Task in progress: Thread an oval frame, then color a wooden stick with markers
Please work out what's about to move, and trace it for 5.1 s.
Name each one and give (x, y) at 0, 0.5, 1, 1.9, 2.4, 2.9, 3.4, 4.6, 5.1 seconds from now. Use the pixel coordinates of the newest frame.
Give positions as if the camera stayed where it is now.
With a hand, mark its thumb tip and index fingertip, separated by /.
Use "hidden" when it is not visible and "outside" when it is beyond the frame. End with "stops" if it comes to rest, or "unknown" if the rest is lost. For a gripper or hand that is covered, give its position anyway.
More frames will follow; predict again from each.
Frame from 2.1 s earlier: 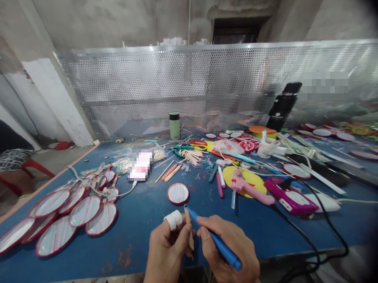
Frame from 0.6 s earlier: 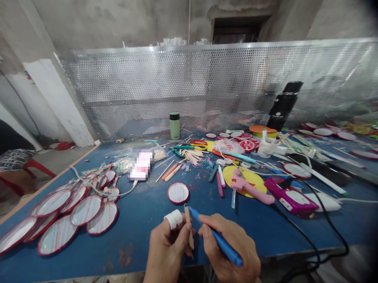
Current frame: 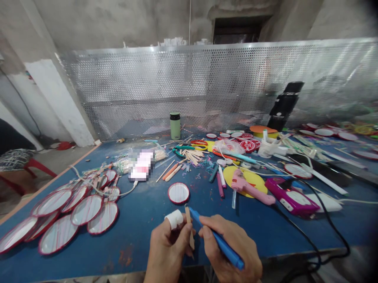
left hand: (194, 222)/(195, 223) (195, 221)/(196, 222) (194, 222)/(197, 224) (194, 223)/(196, 228) (193, 222)/(195, 227) (193, 222)/(195, 224) (193, 222)/(196, 224) (194, 222)/(197, 224) (195, 225)/(195, 230)

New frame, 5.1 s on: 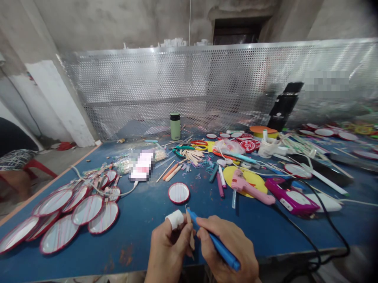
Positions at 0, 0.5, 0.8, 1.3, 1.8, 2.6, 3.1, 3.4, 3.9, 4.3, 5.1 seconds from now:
left hand: (196, 225)/(196, 230) (194, 222)/(195, 227) (194, 221)/(196, 225) stops

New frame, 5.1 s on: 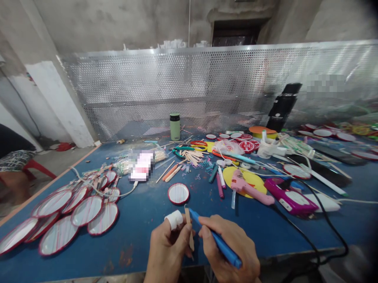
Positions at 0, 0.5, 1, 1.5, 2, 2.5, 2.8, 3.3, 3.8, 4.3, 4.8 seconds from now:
left hand: (193, 222)/(195, 224) (195, 223)/(195, 229) (195, 224)/(195, 228) (194, 222)/(195, 227) (194, 223)/(195, 227) (195, 223)/(195, 227) (194, 223)/(194, 230) (194, 222)/(193, 231) (194, 222)/(194, 230) stops

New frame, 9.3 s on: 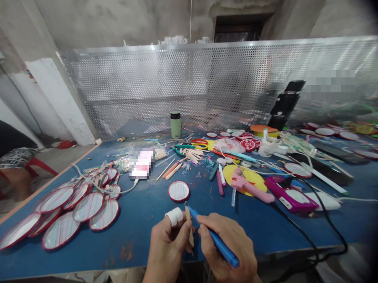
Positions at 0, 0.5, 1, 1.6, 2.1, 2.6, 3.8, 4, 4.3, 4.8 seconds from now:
blue marker: (213, 237) (214, 236) (214, 237) (213, 236) (214, 236) (216, 234) (217, 232) (225, 230) (235, 222) (227, 229)
wooden craft stick: (190, 227) (190, 226) (190, 229) (190, 229) (190, 229) (190, 228) (189, 229) (190, 229) (198, 221) (199, 223)
left hand: (194, 220)/(195, 225) (193, 218)/(196, 223) (196, 219)/(193, 230) (196, 219)/(193, 229) (195, 219)/(192, 226) (197, 220)/(192, 227) (196, 220)/(193, 225) (198, 221)/(194, 226) (205, 214)/(201, 221) (204, 215)/(203, 223)
right hand: (206, 227)/(201, 224) (209, 226)/(202, 224) (207, 227)/(199, 223) (207, 229)/(200, 225) (207, 228)/(199, 226) (207, 225)/(201, 226) (210, 223)/(202, 225) (218, 224)/(210, 225) (227, 215)/(219, 216) (221, 220)/(212, 223)

